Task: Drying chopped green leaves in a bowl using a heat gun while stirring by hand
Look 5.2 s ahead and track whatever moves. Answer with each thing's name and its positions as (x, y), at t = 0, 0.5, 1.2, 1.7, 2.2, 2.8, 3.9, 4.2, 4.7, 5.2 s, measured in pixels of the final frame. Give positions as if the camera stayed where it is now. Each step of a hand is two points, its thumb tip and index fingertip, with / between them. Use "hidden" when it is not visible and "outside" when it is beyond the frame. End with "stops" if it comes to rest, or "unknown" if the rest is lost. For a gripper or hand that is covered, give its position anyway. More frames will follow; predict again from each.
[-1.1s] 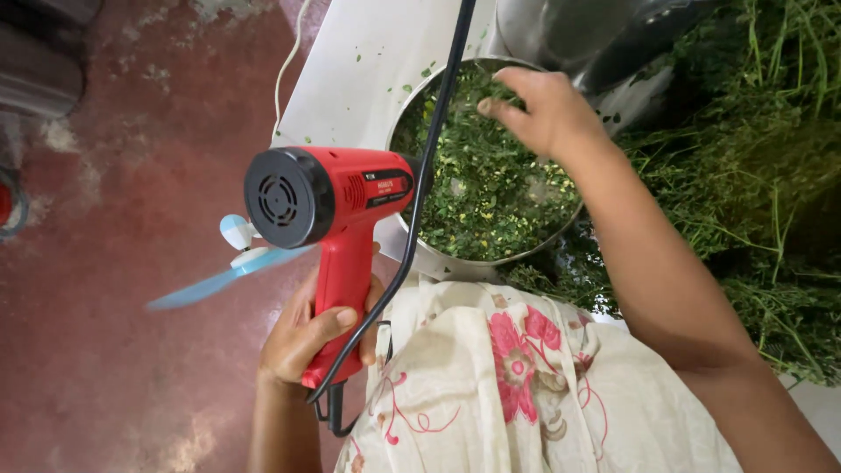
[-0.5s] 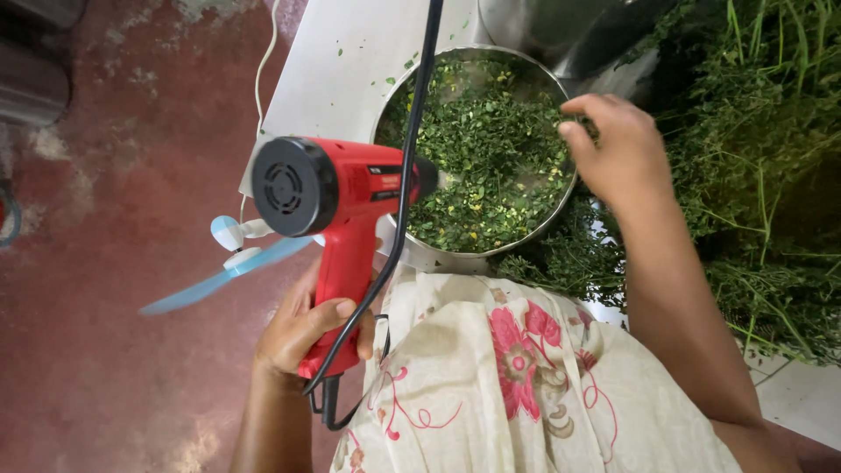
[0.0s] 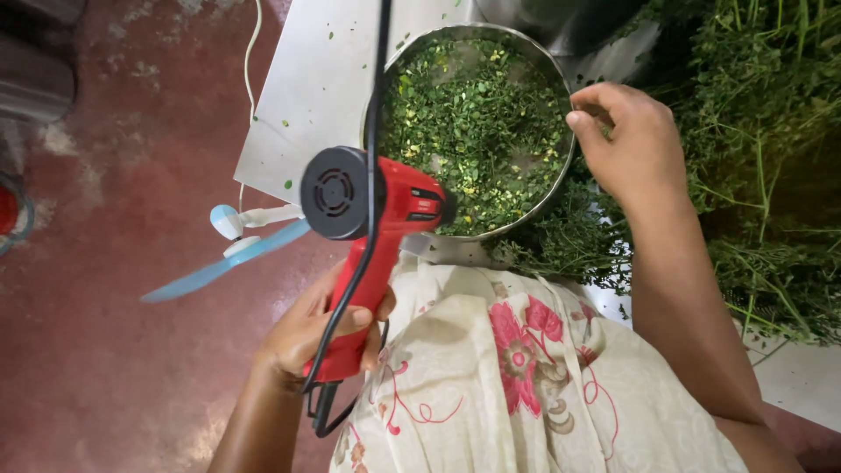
red heat gun: (377, 221) (386, 205) (411, 193) (412, 183) (400, 177) (410, 173) (371, 111) (352, 128) (320, 143) (337, 153)
left hand: (370, 313)/(382, 294) (383, 300)/(396, 263) (411, 280)/(420, 254) (413, 272)/(423, 242) (406, 268)/(413, 239) (412, 263)/(423, 234) (388, 196)/(396, 165) (374, 208)/(377, 180) (356, 216)/(357, 173) (362, 237)/(369, 198)
right hand: (574, 116)/(573, 102) (601, 126)/(599, 112) (617, 143)/(616, 136) (605, 143)/(601, 135) (597, 145)/(594, 139) (594, 144)/(590, 138) (499, 133)/(498, 106) (481, 194)/(493, 135) (457, 162)/(444, 143) (519, 125)/(508, 91)

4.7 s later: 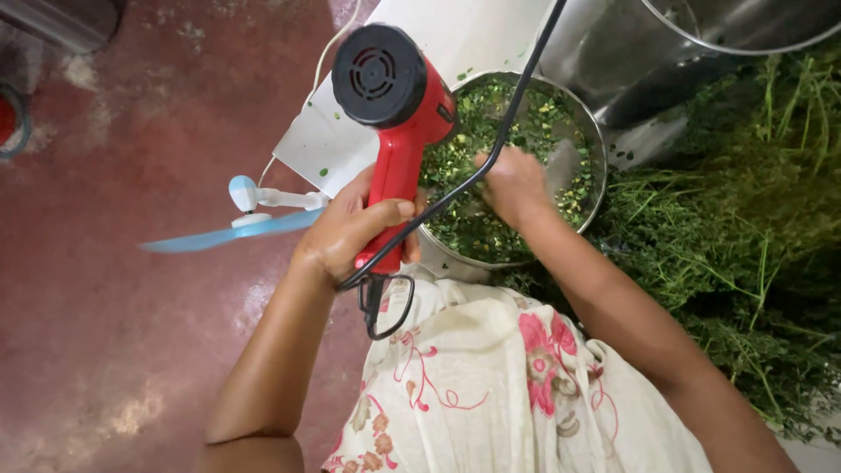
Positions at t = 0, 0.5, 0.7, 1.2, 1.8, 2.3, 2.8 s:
red heat gun: (398, 138) (407, 151) (410, 150) (417, 151) (441, 129) stops
left hand: (414, 211)/(419, 173) (409, 233)/(421, 200) (412, 228)/(423, 196) (420, 225)/(427, 194) (442, 201)/(449, 180) (439, 203)/(444, 178) (447, 195)/(452, 167)
right hand: (486, 191)/(479, 170) (556, 172)/(555, 139) (556, 183)/(558, 166) (558, 192)/(566, 196) (558, 199)/(564, 197) stops

